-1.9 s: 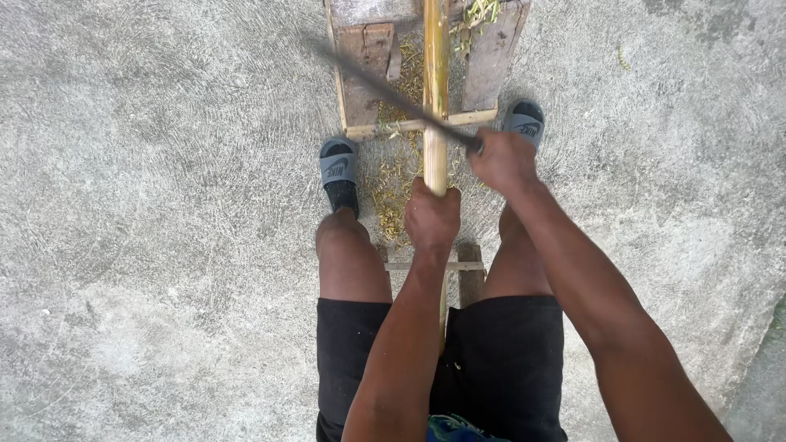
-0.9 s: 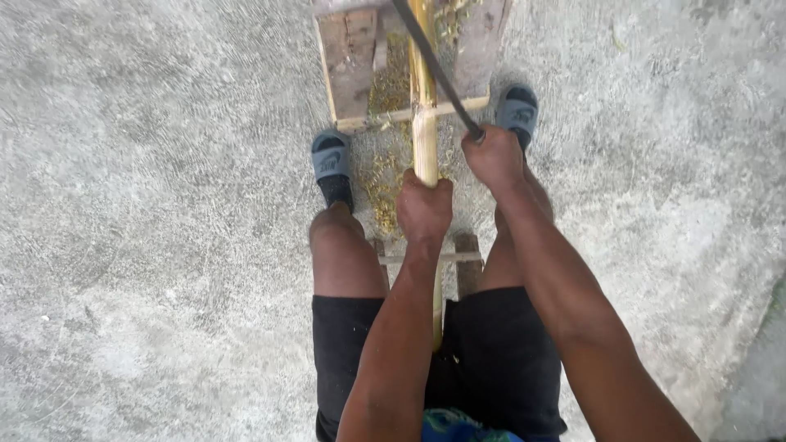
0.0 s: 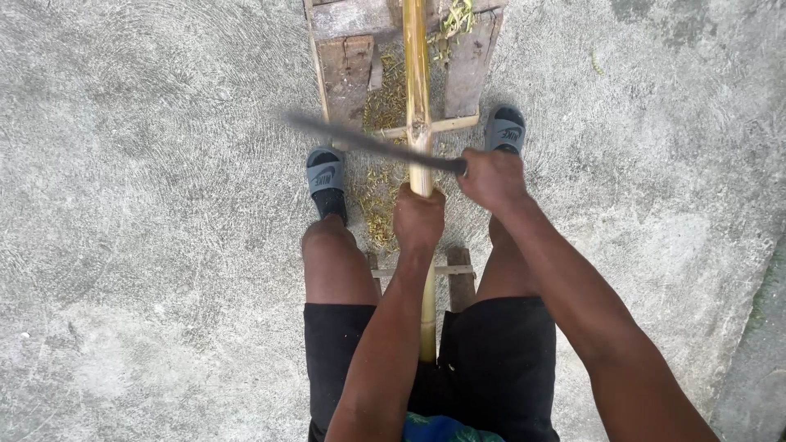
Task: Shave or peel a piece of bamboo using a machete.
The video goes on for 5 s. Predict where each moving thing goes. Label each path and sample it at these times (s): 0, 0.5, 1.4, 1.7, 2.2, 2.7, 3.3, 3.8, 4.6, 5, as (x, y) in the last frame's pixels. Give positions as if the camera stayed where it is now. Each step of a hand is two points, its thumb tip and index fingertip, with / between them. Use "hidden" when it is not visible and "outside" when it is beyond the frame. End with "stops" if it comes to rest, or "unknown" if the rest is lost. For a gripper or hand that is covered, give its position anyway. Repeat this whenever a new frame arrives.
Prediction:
machete: (395, 151) (384, 133) (373, 149) (368, 163) (379, 128) (426, 73) (421, 77) (389, 126) (378, 160) (414, 78)
left hand: (436, 192)/(422, 190) (434, 189)/(417, 187) (446, 204)/(436, 199) (441, 202)/(417, 196) (431, 194)/(413, 195) (437, 199)/(417, 195) stops
right hand: (462, 173)/(467, 169) (456, 168)/(459, 160) (447, 174)/(452, 166) (445, 171)/(448, 171) (453, 159)/(459, 151) (464, 127)/(470, 128) (466, 136)/(472, 135) (454, 150)/(462, 147) (450, 169)/(447, 166) (455, 140)/(460, 145)

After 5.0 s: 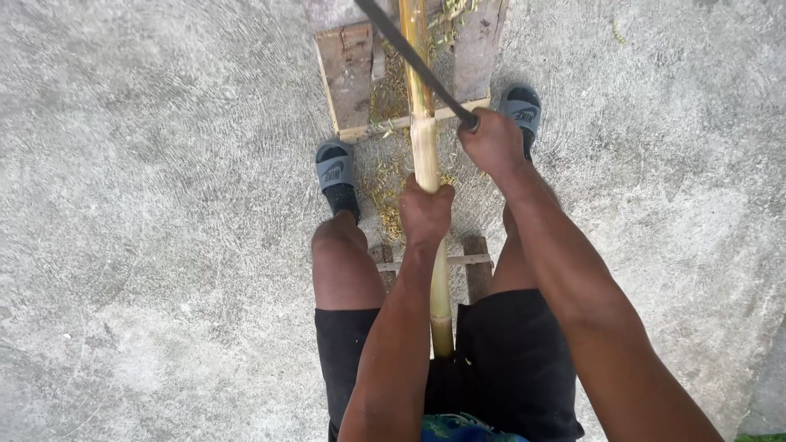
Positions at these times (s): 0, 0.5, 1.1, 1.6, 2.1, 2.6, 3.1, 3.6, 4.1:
machete: (415, 61) (414, 74) (384, 82) (392, 117) (387, 163) (402, 62) (399, 133) (396, 148) (403, 75)
left hand: (447, 189)/(425, 180) (446, 196)/(440, 194) (441, 183)/(418, 185) (444, 189)/(424, 184) (445, 183)/(417, 170) (447, 183)/(427, 177) stops
right hand: (460, 125)/(466, 130) (455, 135)/(462, 139) (455, 126)/(457, 123) (465, 141)/(467, 135) (463, 157)/(465, 148) (474, 106)/(482, 103) (482, 125)/(478, 121) (474, 128)/(475, 131) (477, 95)/(484, 94)

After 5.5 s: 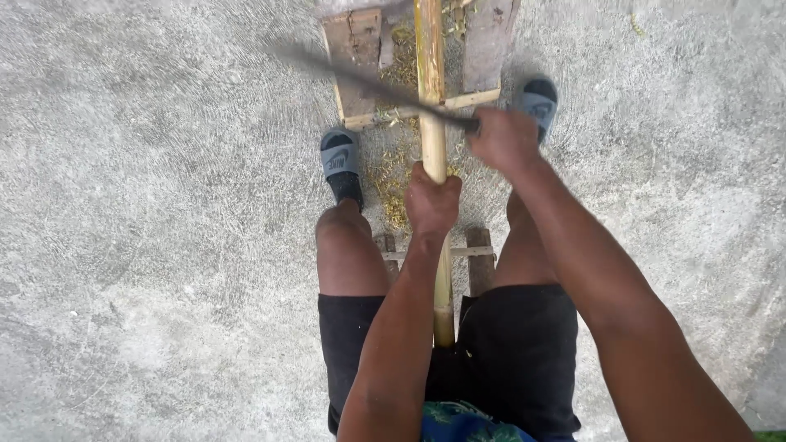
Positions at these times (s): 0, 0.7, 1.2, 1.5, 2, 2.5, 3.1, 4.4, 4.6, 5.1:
machete: (403, 98) (399, 75) (391, 116) (392, 121) (390, 111) (387, 94) (404, 88) (395, 110) (410, 76) (395, 158)
right hand: (470, 132)/(477, 130) (461, 123)/(469, 120) (472, 138)/(474, 129) (473, 139)/(474, 126) (463, 137)/(470, 136) (468, 125)/(475, 121) (478, 121)/(484, 114) (474, 132)/(475, 123) (480, 103)/(487, 102) (468, 155)/(474, 153)

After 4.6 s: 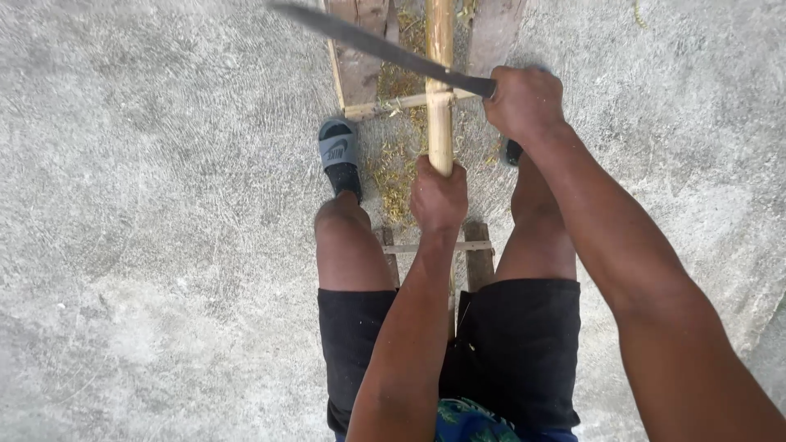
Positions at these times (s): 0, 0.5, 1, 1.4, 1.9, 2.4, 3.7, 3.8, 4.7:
machete: (414, 63) (396, 147) (414, 55) (408, 141) (419, 53) (408, 82) (409, 44) (398, 70) (421, 96)
right hand: (485, 93)/(493, 93) (472, 147)/(478, 145) (489, 96)/(497, 91) (494, 131)/(493, 127) (495, 99)/(505, 98) (480, 124)/(485, 115) (470, 107)/(479, 110) (463, 122)/(471, 119) (499, 113)/(501, 103)

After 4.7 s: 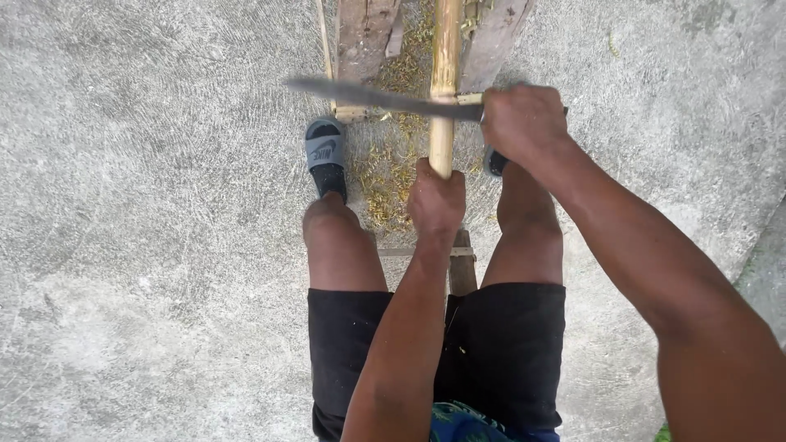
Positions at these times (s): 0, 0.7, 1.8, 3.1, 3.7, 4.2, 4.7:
machete: (420, 106) (433, 108) (409, 172) (425, 228) (431, 143) (416, 121) (422, 136)
left hand: (455, 175)/(437, 170) (457, 172)/(438, 169) (434, 233)/(419, 200) (379, 217)/(367, 225) (380, 117)/(362, 143) (423, 176)/(404, 130) (444, 221)/(428, 219)
right hand: (492, 126)/(495, 116) (501, 110)/(505, 113) (473, 198)/(479, 199) (478, 228)/(483, 219) (490, 140)/(495, 137) (475, 162)/(485, 158) (477, 158)/(482, 151)

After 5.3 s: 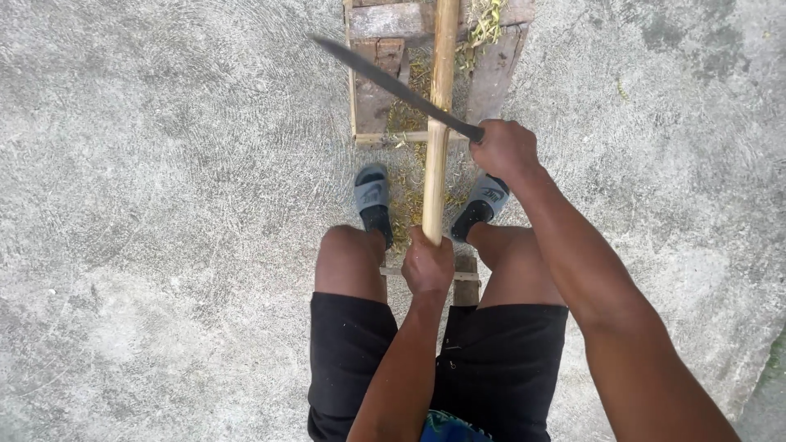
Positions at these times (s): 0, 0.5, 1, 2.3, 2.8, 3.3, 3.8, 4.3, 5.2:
machete: (420, 103) (412, 130) (409, 175) (429, 86) (414, 158) (406, 193) (429, 92) (413, 171) (423, 119)
left hand: (445, 240)/(427, 237) (446, 240)/(428, 235) (447, 238)/(429, 230) (447, 236)/(431, 234) (453, 240)/(440, 230) (454, 242)/(443, 232) stops
right hand: (471, 158)/(475, 159) (471, 150)/(475, 151) (478, 162)/(482, 159) (487, 135)/(492, 135) (480, 162)/(485, 157) (477, 171)/(477, 167) (479, 141)/(482, 144) (470, 172)/(471, 169) (478, 162)/(482, 162)

